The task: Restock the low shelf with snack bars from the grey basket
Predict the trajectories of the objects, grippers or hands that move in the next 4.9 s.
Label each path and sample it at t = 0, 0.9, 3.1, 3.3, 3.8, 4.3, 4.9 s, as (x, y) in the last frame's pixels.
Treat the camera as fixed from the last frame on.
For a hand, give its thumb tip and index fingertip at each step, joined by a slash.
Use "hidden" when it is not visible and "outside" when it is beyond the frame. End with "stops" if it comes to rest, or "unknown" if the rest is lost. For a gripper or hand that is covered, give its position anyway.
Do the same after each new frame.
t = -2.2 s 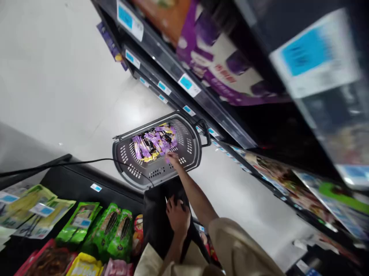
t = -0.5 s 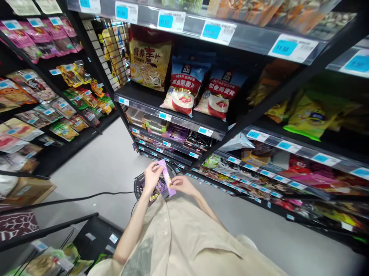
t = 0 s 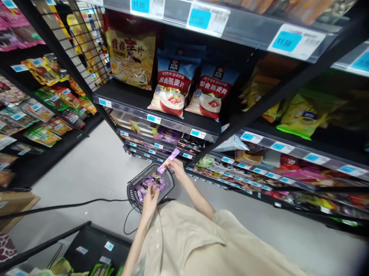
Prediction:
purple snack bar: (168, 161) (164, 135) hidden hidden hidden hidden hidden
purple snack bar: hidden hidden (149, 182) (142, 177) (128, 166) (132, 164) (165, 140)
left hand: (160, 189)/(155, 183) (149, 212)/(149, 213) (132, 229)/(133, 229) (137, 199)/(141, 199) (126, 164)/(131, 165) (133, 166)/(135, 167) (136, 191)/(140, 187)
right hand: (167, 160)/(168, 161) (165, 137)/(166, 139) (150, 181)/(152, 182) (143, 178)/(147, 180) (128, 178)/(133, 178) (134, 166)/(135, 165) (164, 138)/(164, 140)

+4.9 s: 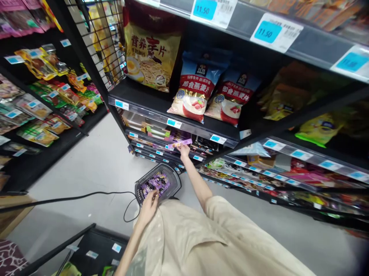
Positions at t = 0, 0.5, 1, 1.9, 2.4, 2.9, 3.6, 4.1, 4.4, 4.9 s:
purple snack bar: hidden hidden hidden hidden hidden hidden (162, 175) (172, 169) (175, 166) (171, 165)
left hand: (157, 198)/(159, 192) (146, 210)/(147, 206) (148, 212)/(150, 210) (154, 193)/(154, 190) (151, 191)/(149, 190) (151, 189)/(149, 189) (161, 176)/(160, 175) (169, 181)/(167, 176) (164, 177)/(167, 174) (167, 177)/(167, 171)
right hand: (178, 141)/(178, 144) (180, 141)/(181, 140) (177, 140)/(180, 143) (172, 210)/(173, 206) (180, 212)/(183, 204) (180, 213)/(182, 204) (165, 178)/(163, 178) (173, 169)/(172, 170) (173, 171)/(171, 162) (171, 167)/(172, 165)

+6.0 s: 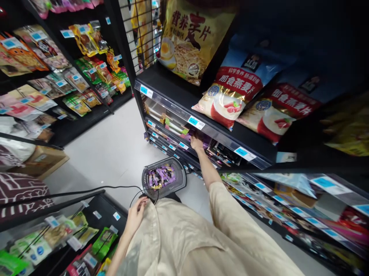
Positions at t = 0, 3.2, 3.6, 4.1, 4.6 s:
purple snack bar: hidden (194, 193) (208, 201) (211, 202) (226, 208)
left hand: (145, 203)/(147, 199) (202, 199)/(196, 195) (215, 209)/(208, 203) (212, 210)/(207, 199) (205, 204)/(217, 206)
right hand: (191, 139)/(192, 137) (194, 196)/(188, 204) (211, 214)/(200, 210) (216, 212)/(204, 206) (219, 205)/(218, 193)

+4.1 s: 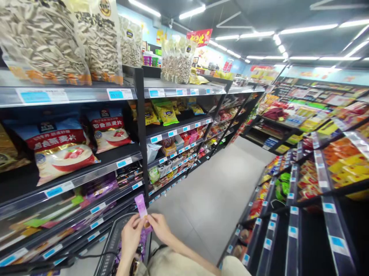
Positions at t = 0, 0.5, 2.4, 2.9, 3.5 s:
purple snack bar: (143, 213) (144, 205) (100, 190) (99, 193) (97, 196)
left hand: (146, 217)/(143, 215) (131, 225)/(137, 213) outside outside outside
right hand: (148, 215)/(146, 223) (137, 211)/(136, 204) (95, 191)/(97, 190) (101, 194)/(101, 193) (103, 197)/(101, 193)

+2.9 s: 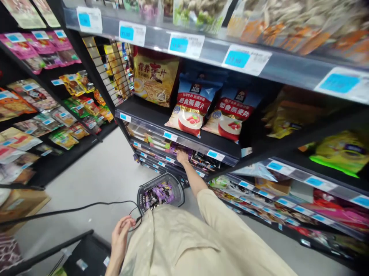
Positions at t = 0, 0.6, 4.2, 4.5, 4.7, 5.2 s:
dark brown and pink chocolate bar: hidden hidden (165, 192) (162, 193) (158, 192) (175, 193)
grey shopping basket: (160, 194) (160, 194) (160, 185) (168, 186) stops
left hand: (130, 223)/(129, 219) outside/(123, 275) (144, 191)/(142, 185) (141, 207)/(141, 211) (149, 208)/(153, 214) (177, 189)/(177, 184)
right hand: (178, 154)/(178, 152) (177, 156)/(177, 152) (164, 194)/(163, 195) (161, 195)/(162, 198) (158, 195)/(157, 197) (182, 206)/(177, 202)

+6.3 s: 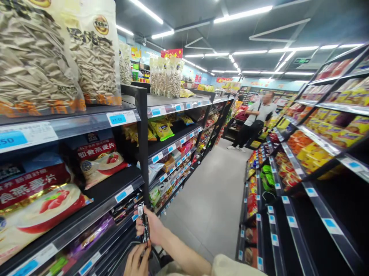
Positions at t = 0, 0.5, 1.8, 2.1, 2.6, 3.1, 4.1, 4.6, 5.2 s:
dark brown and pink chocolate bar: (144, 223) (140, 221) (159, 215) (166, 209) (173, 208) (173, 210) (170, 212) (167, 214) (146, 244)
right hand: (143, 206)/(136, 214) (140, 212)/(139, 214) (159, 215)/(158, 219) (166, 209)/(164, 211) (172, 207)/(171, 209) (174, 208)/(173, 210) (170, 211)/(169, 212) (167, 215)/(167, 215) (142, 257)/(144, 249)

